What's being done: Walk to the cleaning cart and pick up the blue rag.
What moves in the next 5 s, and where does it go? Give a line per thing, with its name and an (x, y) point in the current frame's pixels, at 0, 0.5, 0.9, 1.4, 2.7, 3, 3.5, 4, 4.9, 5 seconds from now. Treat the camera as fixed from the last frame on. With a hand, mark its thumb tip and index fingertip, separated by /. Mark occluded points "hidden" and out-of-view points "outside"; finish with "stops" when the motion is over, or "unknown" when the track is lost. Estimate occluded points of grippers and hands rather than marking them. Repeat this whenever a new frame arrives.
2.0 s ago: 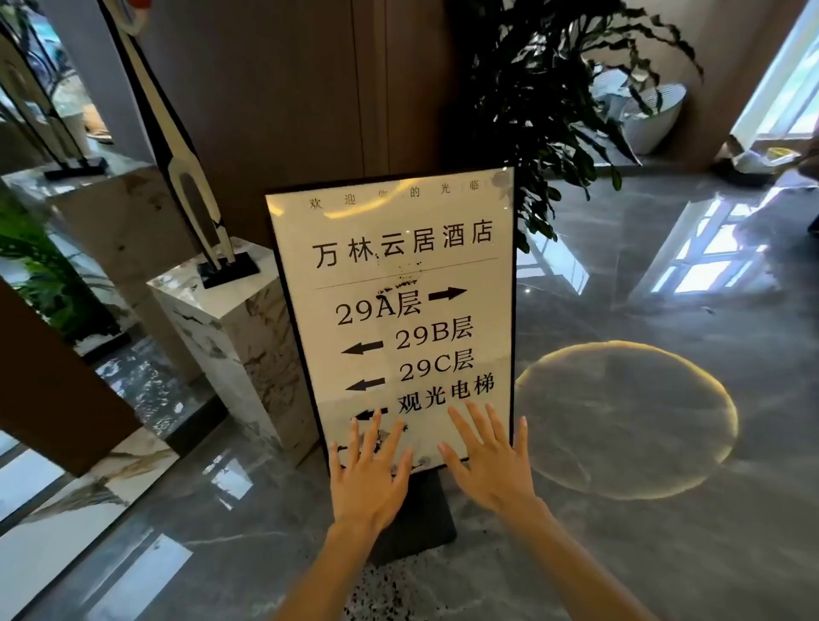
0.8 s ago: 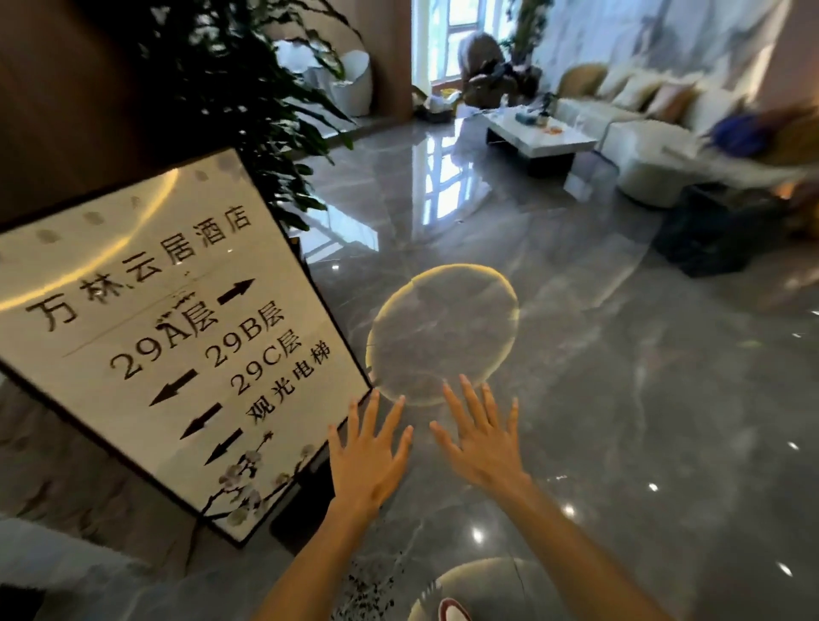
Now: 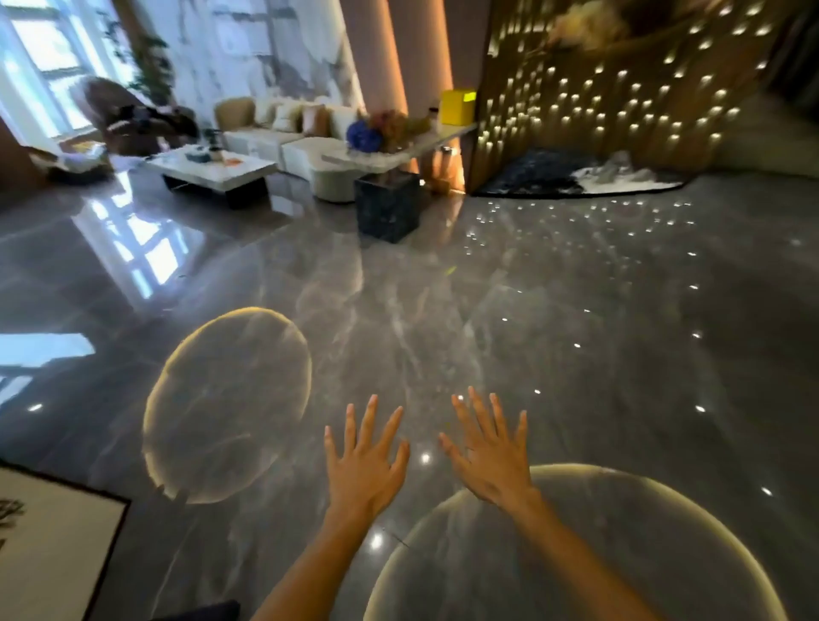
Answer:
left hand: (405, 441)/(396, 407) (592, 480)/(576, 437) (717, 532)/(706, 486) outside unknown
right hand: (443, 436)/(458, 393) (631, 487)/(648, 447) (778, 558)/(800, 523) outside unknown

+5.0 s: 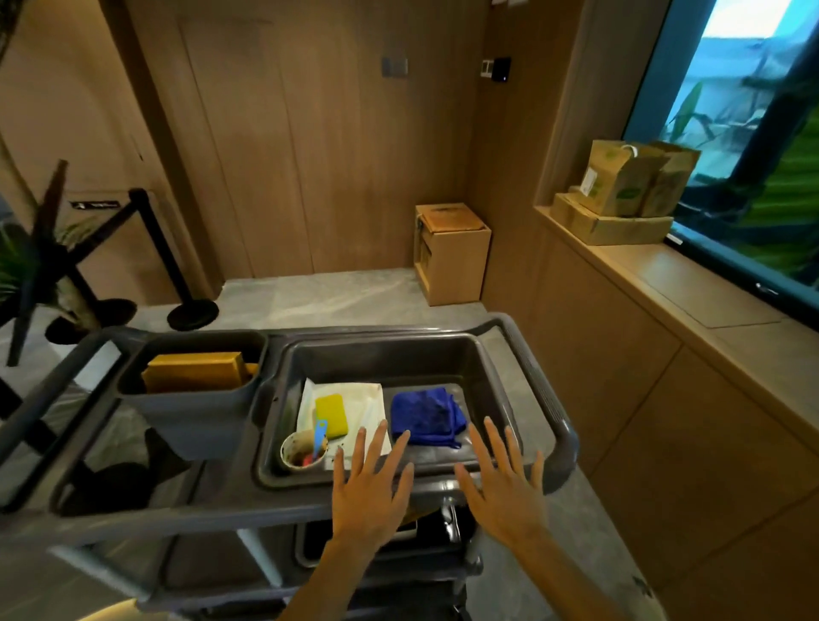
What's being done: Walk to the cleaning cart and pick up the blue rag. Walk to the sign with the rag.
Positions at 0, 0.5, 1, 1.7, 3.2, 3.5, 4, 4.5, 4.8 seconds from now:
blue rag: (427, 417) (427, 417) (427, 417) (423, 416) (420, 293) (402, 258) (293, 280) (104, 403) outside
left hand: (411, 467)/(404, 427) (397, 401)/(390, 378) (404, 408)/(399, 395) (409, 415)/(401, 400) (386, 283)/(385, 283) (364, 244)/(364, 245) (243, 281)/(241, 279) (11, 441)/(8, 430) outside
right hand: (460, 469)/(474, 423) (439, 397)/(449, 370) (443, 407)/(445, 393) (441, 414)/(440, 404) (448, 281)/(445, 279) (433, 239)/(427, 237) (320, 254)/(316, 256) (139, 346)/(137, 345) outside

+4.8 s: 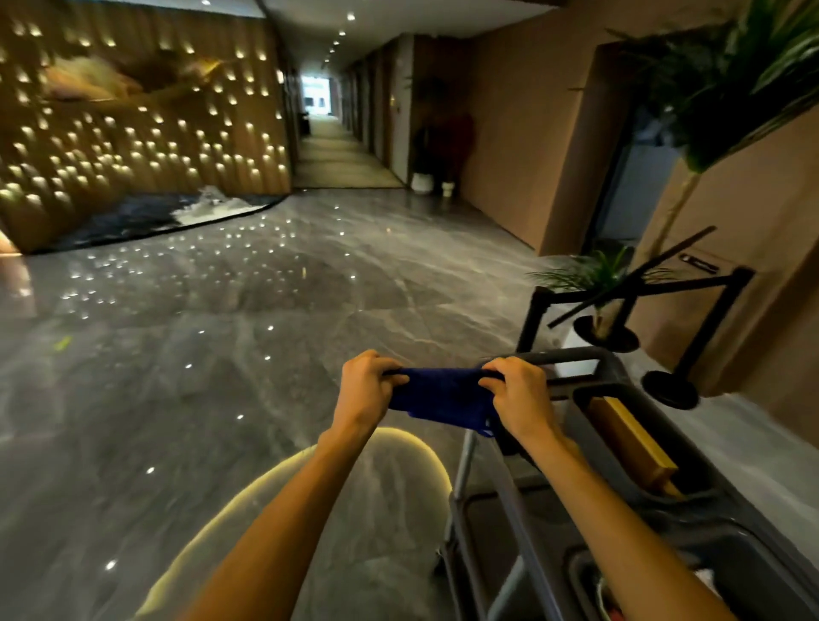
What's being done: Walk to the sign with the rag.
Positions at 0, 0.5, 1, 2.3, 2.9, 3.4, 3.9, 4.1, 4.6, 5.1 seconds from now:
blue rag: (443, 396) (263, 396) (18, 463) outside outside outside outside hidden hidden hidden
left hand: (397, 374)/(403, 370) (210, 389)/(217, 386) outside outside outside outside unknown
right hand: (484, 380)/(482, 378) (302, 375)/(298, 375) (69, 418)/(62, 419) outside outside outside outside unknown

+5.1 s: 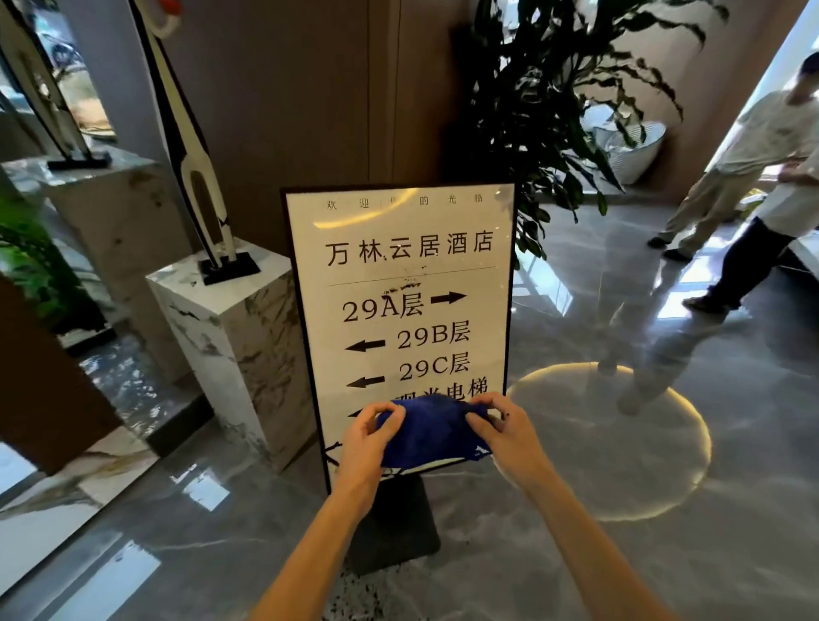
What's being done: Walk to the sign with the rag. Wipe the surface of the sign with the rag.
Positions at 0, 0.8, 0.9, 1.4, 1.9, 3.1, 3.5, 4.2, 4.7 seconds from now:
blue rag: (431, 430) (448, 387) (451, 388) (467, 367) (531, 267) (417, 312) (464, 207) (467, 202) (362, 265)
left hand: (406, 412)/(406, 412) (426, 381)/(421, 372) (430, 376)/(425, 366) (417, 339)/(423, 327) (319, 310)/(295, 285) (310, 317)/(301, 289) stops
right hand: (468, 418)/(466, 405) (479, 365)/(454, 367) (474, 365)/(451, 365) (492, 355)/(472, 353) (537, 255)/(519, 262) (405, 338)/(395, 307) (436, 214)/(448, 182) (443, 218)/(452, 185) (332, 296)/(330, 255)

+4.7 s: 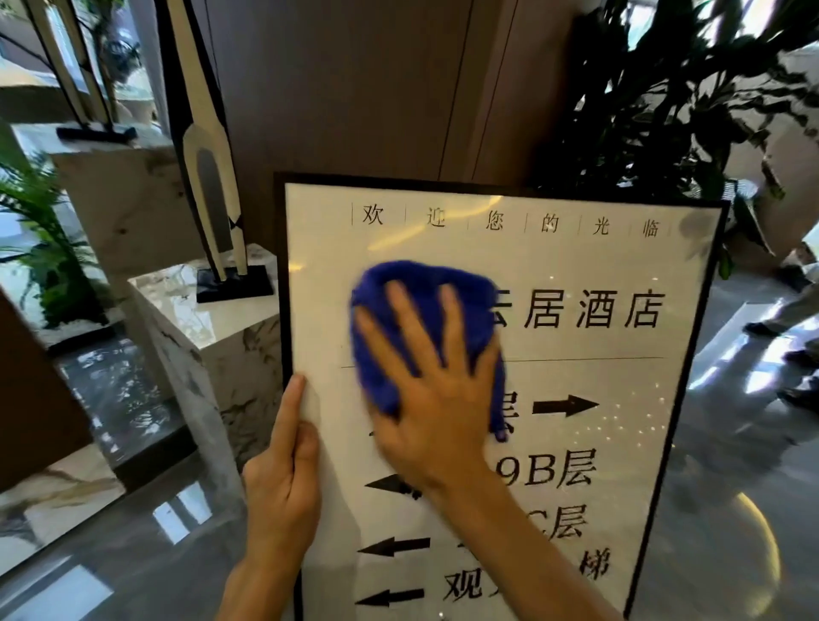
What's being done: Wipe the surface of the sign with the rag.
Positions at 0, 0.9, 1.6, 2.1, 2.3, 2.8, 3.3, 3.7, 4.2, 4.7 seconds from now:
blue rag: (426, 335) (579, 339) (626, 411) (403, 493) (455, 504) (553, 494) (433, 610) (597, 519) outside (594, 605)
left hand: (305, 429)/(302, 375) (306, 447)/(301, 396) (313, 479)/(312, 429) (305, 493)/(307, 446) (307, 486)/(305, 439) (305, 512)/(309, 469) (308, 531)/(307, 490) (308, 558)/(312, 517) (306, 562)/(309, 520) (306, 585)/(314, 557)
right hand: (359, 384)/(368, 308) (520, 361)/(543, 308) (587, 436)/(600, 380) (358, 547)/(346, 482) (435, 551)/(418, 499) (498, 513)/(522, 468) outside/(398, 607) (558, 528)/(581, 489) outside (564, 613)/(593, 574)

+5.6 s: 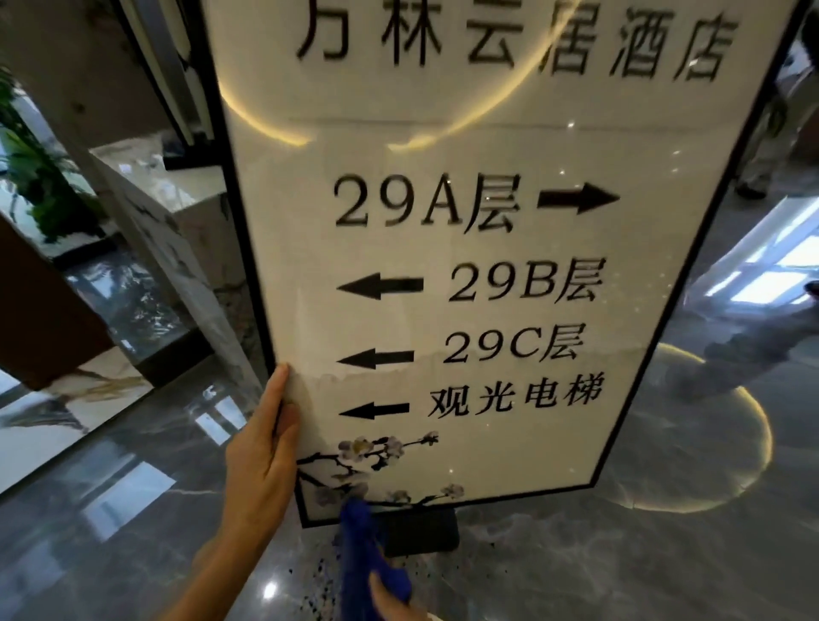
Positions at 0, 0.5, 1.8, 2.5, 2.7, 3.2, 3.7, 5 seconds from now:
blue rag: (683, 323) (791, 208) outside (350, 86) (352, 227) outside (457, 399) (694, 102)

